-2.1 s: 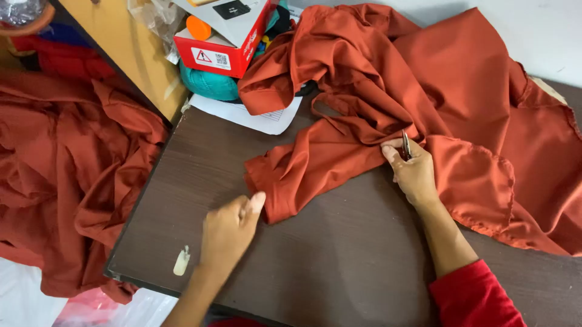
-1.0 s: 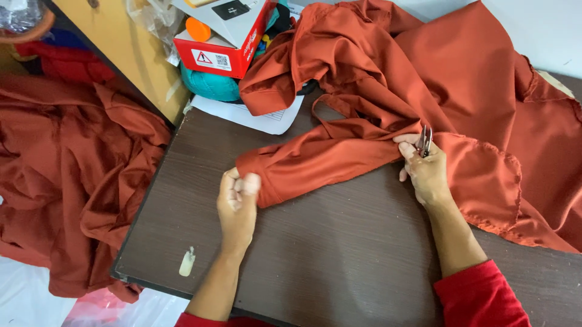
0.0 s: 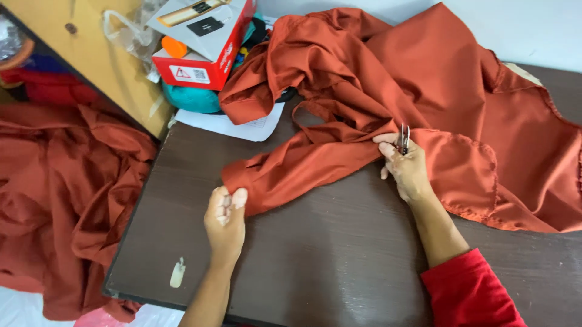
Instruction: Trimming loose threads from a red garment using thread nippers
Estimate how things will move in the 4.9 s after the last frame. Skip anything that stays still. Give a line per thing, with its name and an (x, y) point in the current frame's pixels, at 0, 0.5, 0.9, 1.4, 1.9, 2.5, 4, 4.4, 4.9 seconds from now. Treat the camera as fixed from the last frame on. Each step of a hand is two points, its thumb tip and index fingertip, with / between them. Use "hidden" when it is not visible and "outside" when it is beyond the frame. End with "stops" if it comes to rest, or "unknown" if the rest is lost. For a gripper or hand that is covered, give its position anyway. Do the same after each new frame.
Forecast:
rust-red garment: (391, 104) (385, 118) (387, 120) (376, 122) (383, 126) (365, 117) (387, 151) (404, 141) (457, 115)
metal thread nippers: (404, 140) (400, 191) (378, 169) (406, 186) (501, 176) (560, 189) (399, 248) (458, 219) (527, 186)
left hand: (240, 193)/(236, 186) (193, 194)/(191, 189) (305, 178)/(298, 162) (264, 168)/(259, 162) (227, 160)/(226, 150) (212, 144)/(219, 134) (245, 128)/(241, 103) (236, 136)/(240, 124) (282, 125)/(271, 103)
right hand: (381, 143)/(378, 140) (385, 208)/(388, 222) (359, 175)/(360, 178) (391, 190)/(396, 175) (485, 177)/(472, 179) (531, 183)/(520, 194) (413, 259)/(385, 226) (456, 247)/(420, 226) (495, 180)/(503, 167)

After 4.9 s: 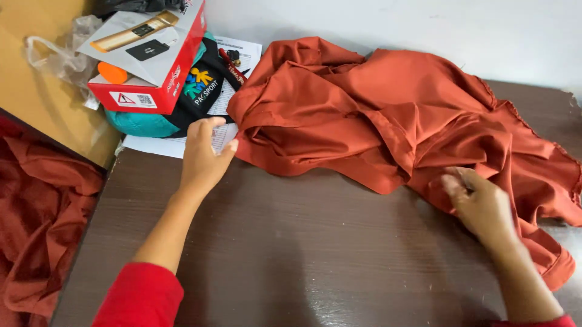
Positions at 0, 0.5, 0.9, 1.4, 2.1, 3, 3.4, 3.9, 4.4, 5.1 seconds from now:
rust-red garment: (400, 127) (386, 136) (333, 151) (333, 152) (333, 150) (333, 142) (329, 138) stops
metal thread nippers: (466, 186) (404, 183) (343, 196) (365, 193) hidden (323, 225) (313, 258) (351, 216) (328, 249) (336, 233)
left hand: (237, 145)/(224, 124) (173, 171)/(170, 164) (155, 247)/(148, 234) (311, 260)/(307, 244) (294, 213)/(286, 229) (296, 208)/(293, 214) (297, 207)/(272, 231) (303, 211)/(286, 227) (302, 211)/(299, 226) (306, 216)/(314, 223)
right hand: (439, 183)/(445, 171) (379, 188)/(383, 187) (331, 205)/(337, 177) (348, 193)/(344, 198) unknown

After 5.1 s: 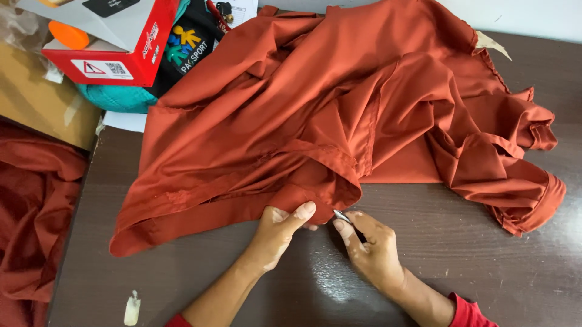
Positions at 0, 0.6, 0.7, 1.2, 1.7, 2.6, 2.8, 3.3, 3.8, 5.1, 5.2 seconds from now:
metal thread nippers: (347, 223) (343, 226) (343, 226) (338, 238) (320, 254) (339, 221) (339, 222) (339, 221) (338, 222) (376, 208) (374, 209)
left hand: (314, 205)/(324, 212) (313, 203)/(319, 215) (314, 204)/(321, 213) (316, 205)/(328, 191) (309, 200)/(301, 223) (307, 202)/(308, 220) (310, 203)/(317, 218) (310, 203)/(287, 225) (311, 203)/(286, 228) (328, 236)/(298, 235) (330, 234)/(320, 211)
right hand: (337, 224)/(338, 223) (333, 228)/(338, 222) (333, 227)/(338, 221) (323, 230)/(327, 215) (315, 271)/(317, 250) (332, 226)/(341, 218) (333, 226)/(340, 218) (330, 230)/(341, 215) (331, 227)/(341, 219) (345, 212)/(347, 220) (342, 212)/(344, 221)

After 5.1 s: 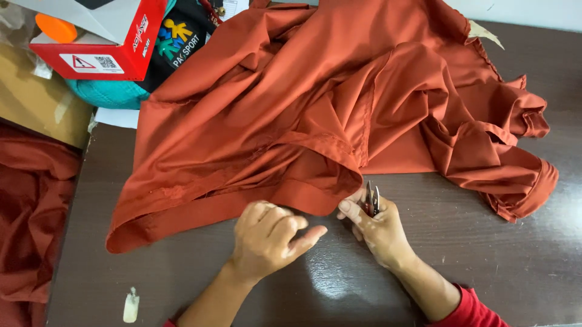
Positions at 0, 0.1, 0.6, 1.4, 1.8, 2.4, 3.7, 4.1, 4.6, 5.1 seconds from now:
metal thread nippers: (372, 199) (370, 200) (317, 266) (370, 199) (389, 190) (338, 240) (334, 263) (352, 221) (326, 284) hidden
left hand: (325, 227)/(295, 227) (327, 225)/(317, 203) (305, 194)/(311, 185) (330, 221)/(327, 213) (336, 245)/(339, 246) (280, 184)/(298, 182) (307, 210)/(307, 198) (317, 217)/(320, 207) (312, 213)/(307, 225) (306, 205)/(306, 199)
right hand: (341, 203)/(344, 212) (339, 204)/(341, 212) (324, 269)/(307, 256) (343, 208)/(345, 217) (356, 199)/(356, 209) (333, 245)/(317, 232) (318, 266)/(320, 269) (326, 224)/(331, 207) (344, 284)/(316, 283) (309, 279)/(332, 282)

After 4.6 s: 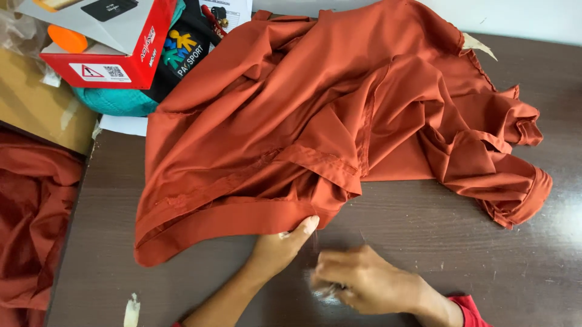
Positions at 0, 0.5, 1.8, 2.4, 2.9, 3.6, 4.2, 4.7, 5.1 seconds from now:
metal thread nippers: (327, 289) hidden (333, 203) (316, 289) (337, 208) (331, 200) (324, 201) (331, 205) (323, 232)
left hand: (314, 219)/(308, 230) (307, 210)/(308, 204) (299, 203)/(302, 196) (299, 199)/(292, 194) (303, 204)/(307, 200) (301, 205)/(310, 195) (304, 208)/(312, 197) (307, 209)/(311, 204) (300, 202)/(302, 195)
right hand: (345, 288)/(317, 288) (310, 284)/(333, 287) (323, 201)/(319, 202) (308, 288)/(308, 281) (315, 205)/(317, 211) (330, 211)/(329, 195) (325, 210)/(325, 198) (332, 209)/(319, 202) (302, 243)/(315, 240)

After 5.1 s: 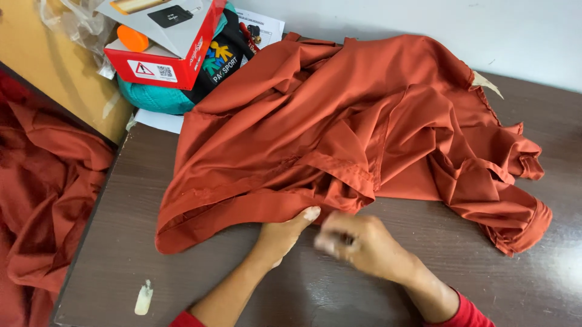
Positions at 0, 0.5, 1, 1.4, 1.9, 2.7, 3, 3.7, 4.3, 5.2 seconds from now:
metal thread nippers: (338, 239) (346, 218) (343, 243) (351, 230) (405, 175) (332, 156) (329, 147) (334, 178) (330, 173) (343, 180)
left hand: (317, 209)/(318, 203) (324, 215)/(325, 213) (315, 211)/(317, 205) (312, 208)/(309, 215) (313, 206)/(307, 209) (330, 233)/(340, 252) (331, 240)/(336, 265) (316, 176)/(319, 168) (296, 168)/(296, 165) (306, 181)/(307, 164)
right hand: (318, 247)/(330, 245) (335, 219)/(336, 215) (321, 241)/(330, 230) (327, 230)/(328, 227) (370, 172)/(363, 175) (310, 159)/(312, 160) (310, 152)/(312, 163) (309, 178)/(310, 182) (329, 185)/(332, 167) (345, 191)/(345, 176)

